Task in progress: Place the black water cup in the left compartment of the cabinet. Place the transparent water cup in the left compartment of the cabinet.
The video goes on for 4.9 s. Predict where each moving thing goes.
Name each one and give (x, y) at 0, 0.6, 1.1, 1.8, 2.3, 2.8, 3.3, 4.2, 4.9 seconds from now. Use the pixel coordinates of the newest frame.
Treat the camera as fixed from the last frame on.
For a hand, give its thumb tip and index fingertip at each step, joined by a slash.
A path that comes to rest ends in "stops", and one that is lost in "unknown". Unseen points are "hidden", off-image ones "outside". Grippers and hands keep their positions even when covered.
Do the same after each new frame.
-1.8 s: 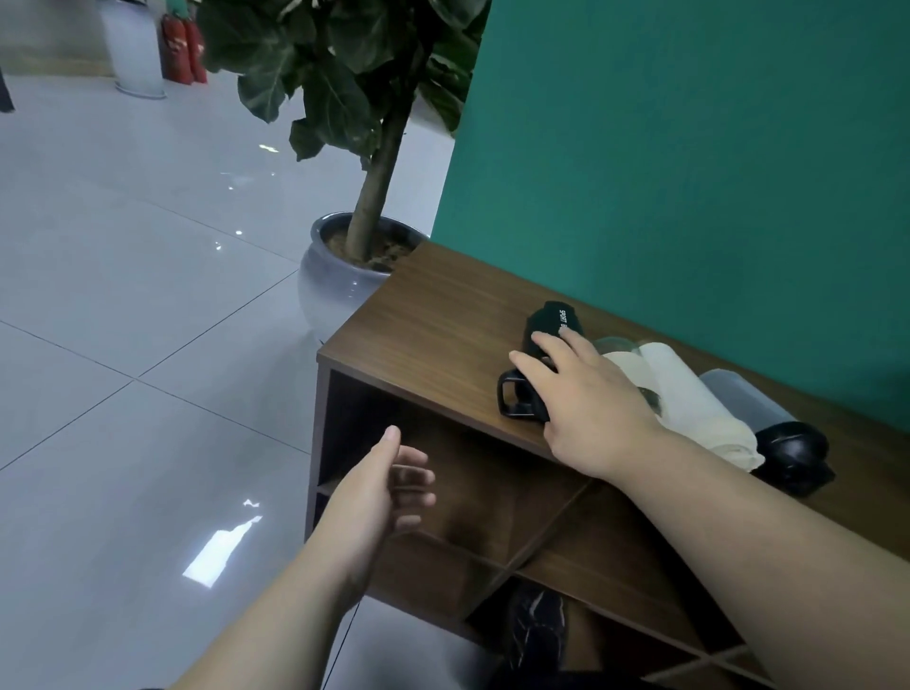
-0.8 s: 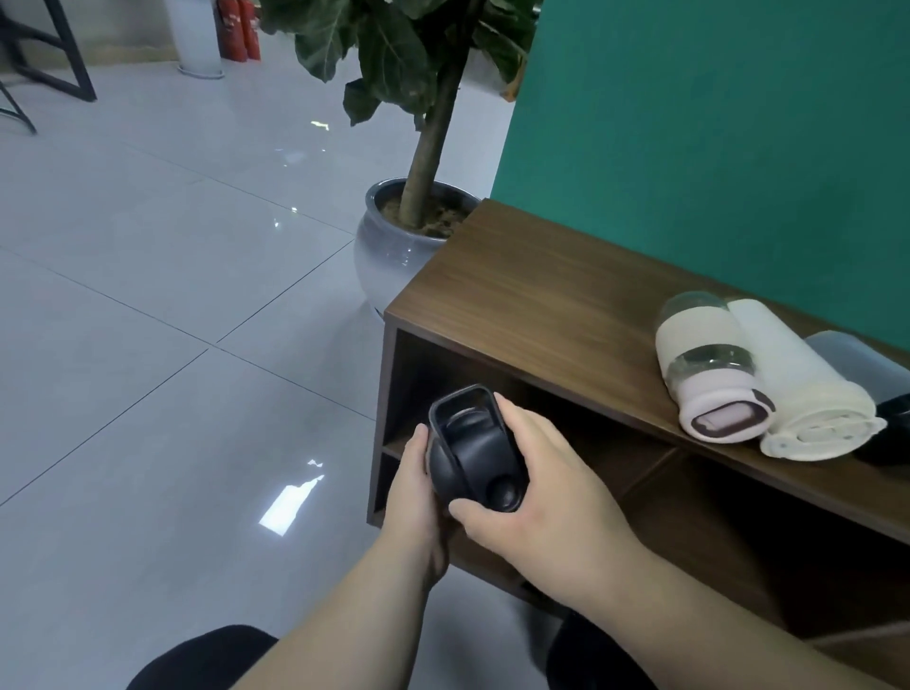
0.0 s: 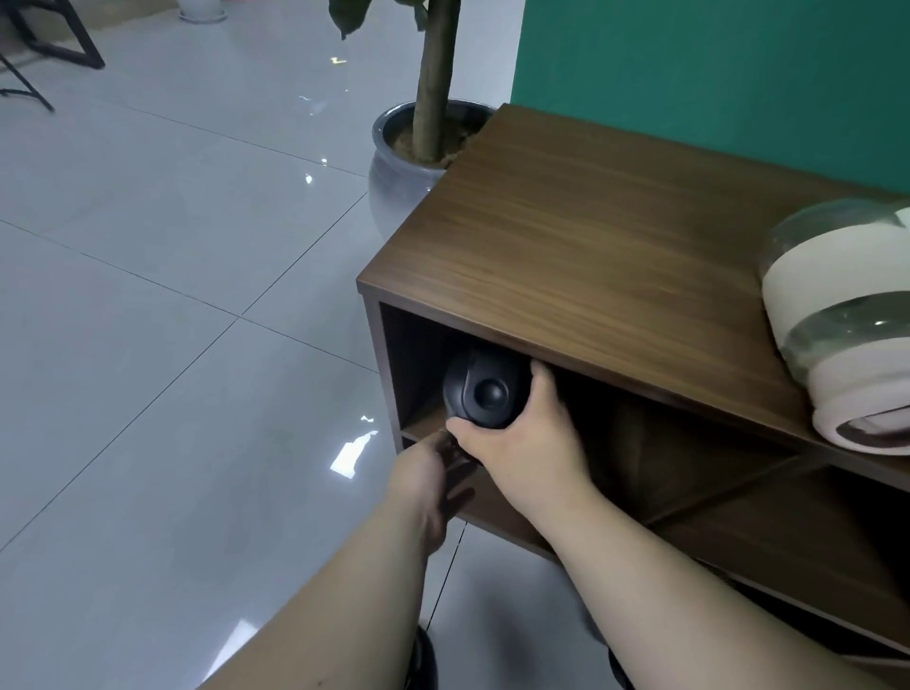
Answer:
transparent cup with pink lid and cream sleeve: (849, 320) (849, 320) (849, 320) (849, 320) (849, 320) (849, 320) (846, 300) (596, 509) (596, 455)
left hand: (457, 437)/(479, 436) (446, 428)/(468, 434) (444, 425)/(468, 430) (440, 427)/(466, 430) (429, 430)/(448, 447) (548, 494)/(572, 509) (577, 462)/(597, 471) (532, 475)/(557, 483) (559, 476)/(587, 468)
right hand: (445, 426)/(517, 358) (441, 415)/(518, 356) (439, 410)/(517, 359) (438, 409)/(523, 360) (514, 475)/(555, 394) (860, 553)/(874, 464) (798, 392)/outside (608, 601)/(685, 461) (576, 473)/(629, 412)

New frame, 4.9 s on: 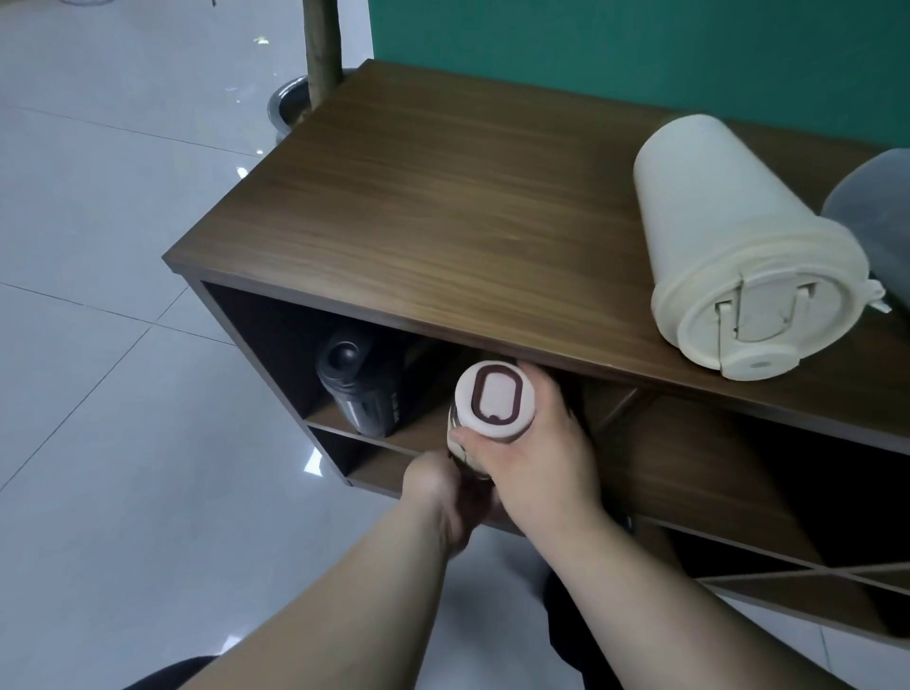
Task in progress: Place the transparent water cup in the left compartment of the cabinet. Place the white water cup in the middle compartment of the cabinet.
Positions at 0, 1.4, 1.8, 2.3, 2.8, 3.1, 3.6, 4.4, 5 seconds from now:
white lidded tumbler: (746, 249) (746, 249) (746, 249) (746, 249) (740, 214) (819, 382) (754, 611) (692, 465) (663, 446)
left hand: (457, 443)/(488, 431) (457, 431)/(481, 440) (455, 465)/(479, 469) (456, 476)/(494, 507) (521, 453)/(546, 471) (539, 447)/(582, 483) (621, 509)/(634, 542) (613, 498)/(640, 499) (608, 478)/(626, 485)
right hand: (449, 437)/(503, 369) (441, 412)/(502, 366) (468, 453)/(541, 363) (702, 446)/(805, 351) (680, 268)/(845, 197) (888, 561)/outside outside/(909, 585) (683, 502)/(760, 426) (646, 463)/(714, 426)

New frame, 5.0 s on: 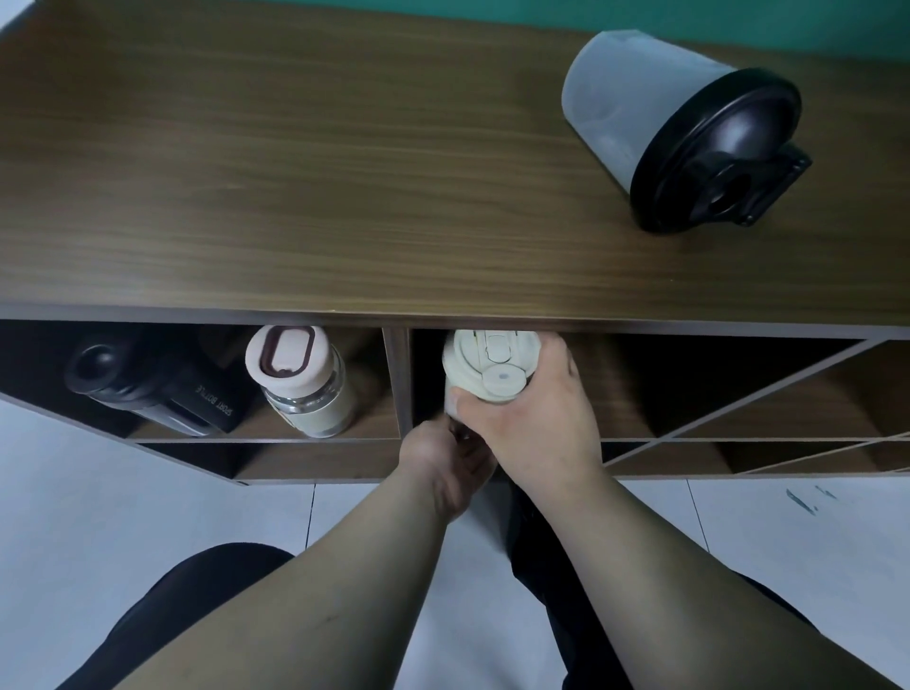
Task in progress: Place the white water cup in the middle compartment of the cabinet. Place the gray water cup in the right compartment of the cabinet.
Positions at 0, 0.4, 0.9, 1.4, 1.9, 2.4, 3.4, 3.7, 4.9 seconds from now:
gray shaker cup with black lid: (681, 129) (681, 129) (681, 129) (655, 139) (678, 211) (633, 477) (596, 403) stops
left hand: (457, 414)/(481, 415) (451, 404)/(481, 409) (467, 429)/(512, 457) (493, 427)/(528, 456) (503, 439)/(533, 460) (554, 439)/(588, 472) (576, 421)/(614, 446) (563, 409)/(600, 452) (559, 406)/(603, 442)
right hand: (452, 395)/(517, 344) (445, 394)/(515, 344) (639, 398)/(637, 345) (671, 152)/(890, 108) (723, 271)/outside (695, 583)/(723, 431) (614, 436)/(641, 349) (606, 423)/(631, 347) (605, 421)/(627, 347)

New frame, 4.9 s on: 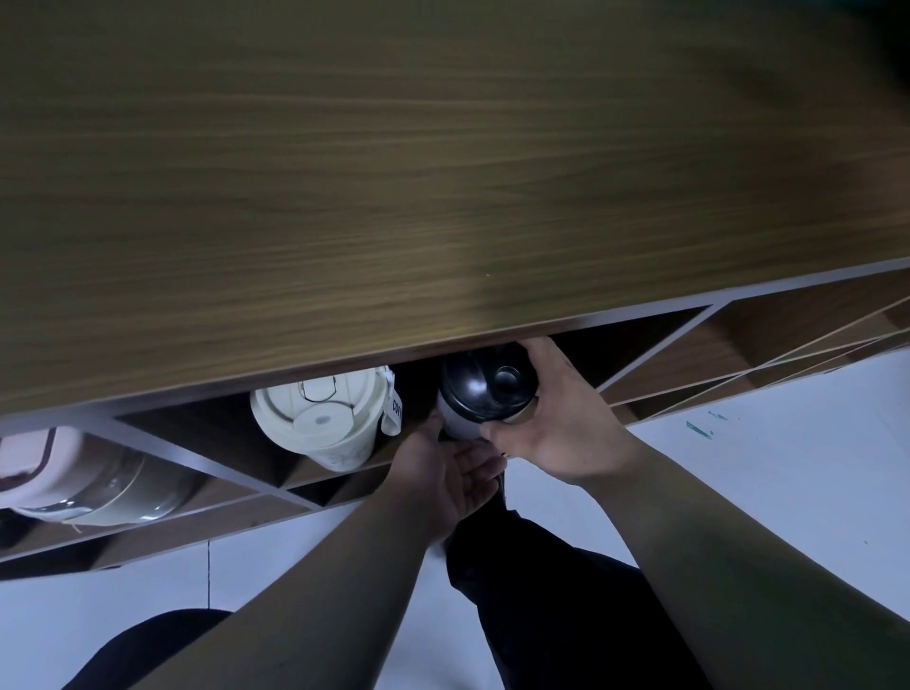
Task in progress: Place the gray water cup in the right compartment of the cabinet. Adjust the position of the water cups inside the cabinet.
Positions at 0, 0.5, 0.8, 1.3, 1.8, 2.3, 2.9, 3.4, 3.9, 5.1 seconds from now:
transparent cup with pink lid and cream sleeve: (88, 479) (88, 479) (88, 479) (88, 479) (88, 479) (88, 479) (88, 479) (88, 479) (60, 468) outside
left hand: (442, 411)/(494, 440) (440, 425)/(446, 434) (485, 439)/(458, 382) (488, 429)/(466, 389) (392, 515)/(382, 490) (346, 477)/(300, 425) (353, 458)/(325, 430) (174, 601)/(184, 554) (109, 515)/(43, 467) outside
right hand: (480, 428)/(494, 337) (482, 442)/(525, 322) (477, 435)/(512, 327) (480, 430)/(514, 329) (457, 462)/(471, 355) (281, 463)/(349, 361) (277, 475)/(344, 363) outside/(90, 575) outside/(121, 435) outside

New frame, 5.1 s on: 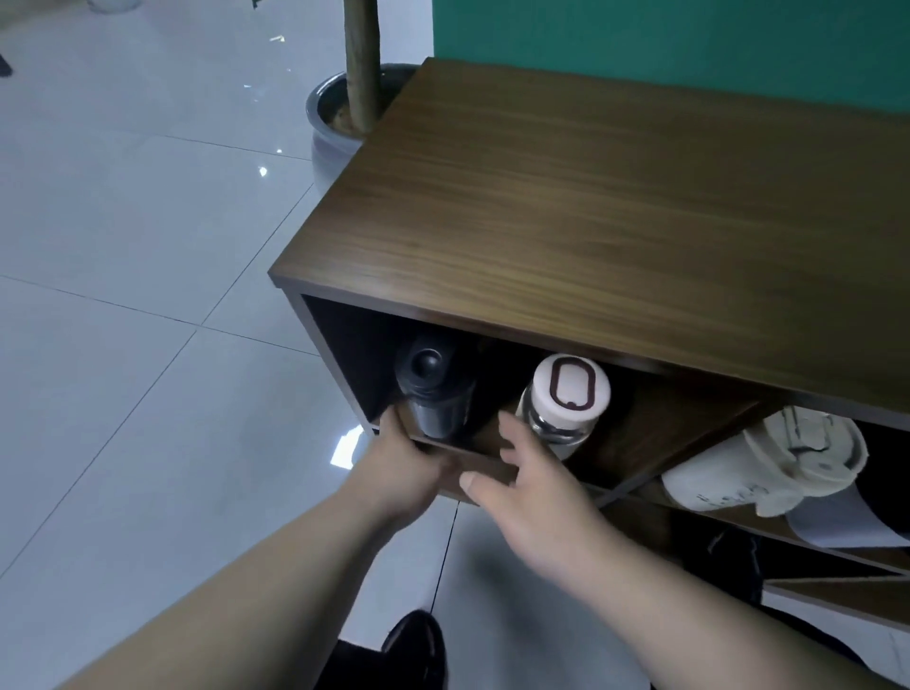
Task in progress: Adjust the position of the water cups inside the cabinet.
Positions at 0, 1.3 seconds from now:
left hand: (460, 463)/(422, 421) (435, 429)/(413, 403)
right hand: (458, 475)/(493, 409) (409, 430)/(490, 364)

